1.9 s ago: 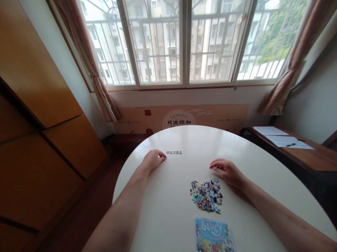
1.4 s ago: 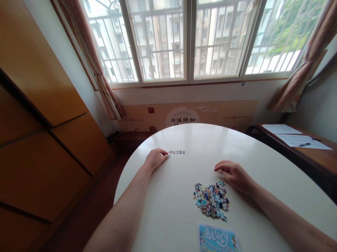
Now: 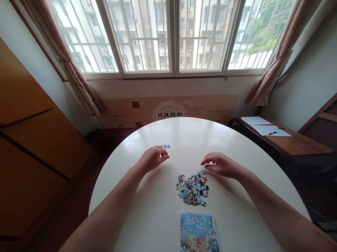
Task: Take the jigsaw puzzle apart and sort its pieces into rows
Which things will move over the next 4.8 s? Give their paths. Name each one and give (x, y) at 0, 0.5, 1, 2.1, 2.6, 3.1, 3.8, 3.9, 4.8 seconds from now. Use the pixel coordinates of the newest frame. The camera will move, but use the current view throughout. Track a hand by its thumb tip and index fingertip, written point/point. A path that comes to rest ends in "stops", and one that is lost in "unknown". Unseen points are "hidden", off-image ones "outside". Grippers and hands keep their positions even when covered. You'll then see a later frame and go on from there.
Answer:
dark blue and white puzzle piece: hidden hidden (183, 177) (186, 168) stops
left hand: (168, 157)/(167, 158) (178, 175)/(181, 174) (178, 179)/(184, 177) (183, 168)/(185, 165) (180, 175)/(176, 173) (180, 180)/(177, 178) (180, 180)/(176, 177) (181, 180)/(176, 177) (177, 169)/(172, 170)
right hand: (207, 167)/(201, 168) (205, 172)/(202, 173) (205, 167)/(200, 169) (203, 167)/(197, 168) (202, 173)/(192, 177) (200, 177)/(187, 178) (200, 172)/(192, 177) stops

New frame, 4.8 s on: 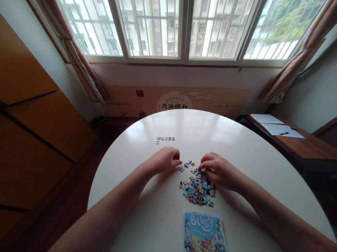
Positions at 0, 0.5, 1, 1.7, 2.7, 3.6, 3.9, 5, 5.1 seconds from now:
pale multicolored puzzle piece: (181, 168) (177, 162) (173, 147) (170, 144) (173, 143) stops
left hand: (181, 163)/(176, 163) (177, 165)/(175, 164) (170, 147)/(172, 148) (168, 150)/(169, 147) (167, 149)/(171, 142) (187, 172)/(192, 173) (186, 172)/(189, 173) (181, 177)/(185, 176) (178, 174)/(182, 173)

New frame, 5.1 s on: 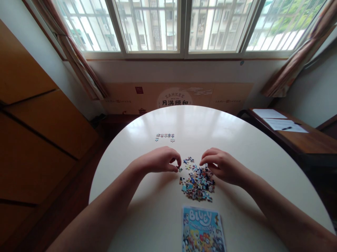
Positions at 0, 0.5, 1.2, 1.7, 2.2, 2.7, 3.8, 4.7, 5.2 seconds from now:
dark patterned puzzle piece: hidden hidden (182, 179) (167, 174) (165, 145) (166, 142) (169, 141) stops
left hand: (177, 171)/(181, 170) (177, 169)/(178, 167) (179, 179)/(183, 180) (165, 175)/(169, 176) (161, 141)/(163, 142) (164, 142)/(166, 144) (167, 140)/(169, 142) (175, 158)/(178, 157) (185, 190)/(187, 188)
right hand: (209, 165)/(200, 169) (210, 165)/(201, 168) (210, 165)/(201, 169) (211, 165)/(201, 168) (211, 164)/(201, 168) (211, 164)/(201, 168) (211, 165)/(200, 168) (211, 164)/(201, 167) (206, 174)/(196, 178)

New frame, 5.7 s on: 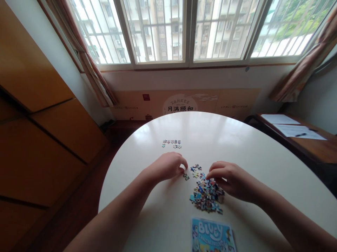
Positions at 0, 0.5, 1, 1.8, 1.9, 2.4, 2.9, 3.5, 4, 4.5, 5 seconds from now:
greenish puzzle piece: (186, 176) (182, 173) (168, 156) (171, 148) stops
orange and blue puzzle piece: hidden hidden hidden hidden hidden hidden hidden (202, 183) (195, 179) hidden hidden
blue puzzle piece: hidden hidden hidden hidden hidden hidden hidden hidden hidden (198, 186) (201, 174)
left hand: (181, 170)/(188, 172) (180, 175)/(180, 175) (164, 152)/(165, 154) (169, 148)/(170, 149) (169, 148)/(170, 148) (170, 147)/(171, 147) (186, 164)/(188, 165) (199, 184)/(204, 186) (193, 179)/(195, 179) (195, 185)/(197, 185) (200, 179)/(200, 180)
right hand: (217, 179)/(207, 184) (217, 178)/(208, 182) (219, 176)/(208, 180) (219, 176)/(208, 180) (219, 176)/(208, 180) (221, 176)/(209, 180) (216, 179)/(208, 180) (214, 181)/(210, 181) (208, 192)/(203, 188) (205, 191)/(201, 192) (204, 176)/(201, 179)

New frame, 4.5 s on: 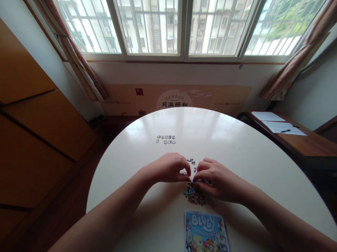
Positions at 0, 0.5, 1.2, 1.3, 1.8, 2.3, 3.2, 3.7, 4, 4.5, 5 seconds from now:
blue puzzle piece: (192, 181) (195, 169) (167, 157) stops
left hand: (189, 179)/(190, 180) (193, 174)/(193, 175) (168, 147)/(161, 152) (163, 142)/(162, 142) (163, 143)/(165, 142) (163, 142)/(165, 143) (162, 142)/(165, 141) (163, 142)/(165, 140) (154, 136)/(156, 134) (155, 141)/(157, 140) (156, 141)/(157, 139)
right hand: (199, 185)/(194, 186) (198, 171)/(194, 173) (203, 168)/(197, 168) (202, 168)/(197, 168) (202, 170)/(196, 171) stops

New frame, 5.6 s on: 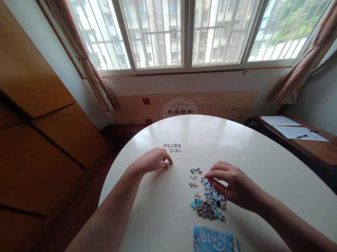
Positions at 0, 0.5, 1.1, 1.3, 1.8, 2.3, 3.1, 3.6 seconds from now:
blue puzzle piece: (169, 164) (167, 158) (167, 152) stops
left hand: (167, 166)/(173, 165) (165, 158)/(168, 158) (164, 152)/(166, 152) (163, 152)/(165, 152) (166, 150)/(167, 150) (161, 147)/(162, 147) (160, 151)/(163, 151) (161, 151)/(163, 151)

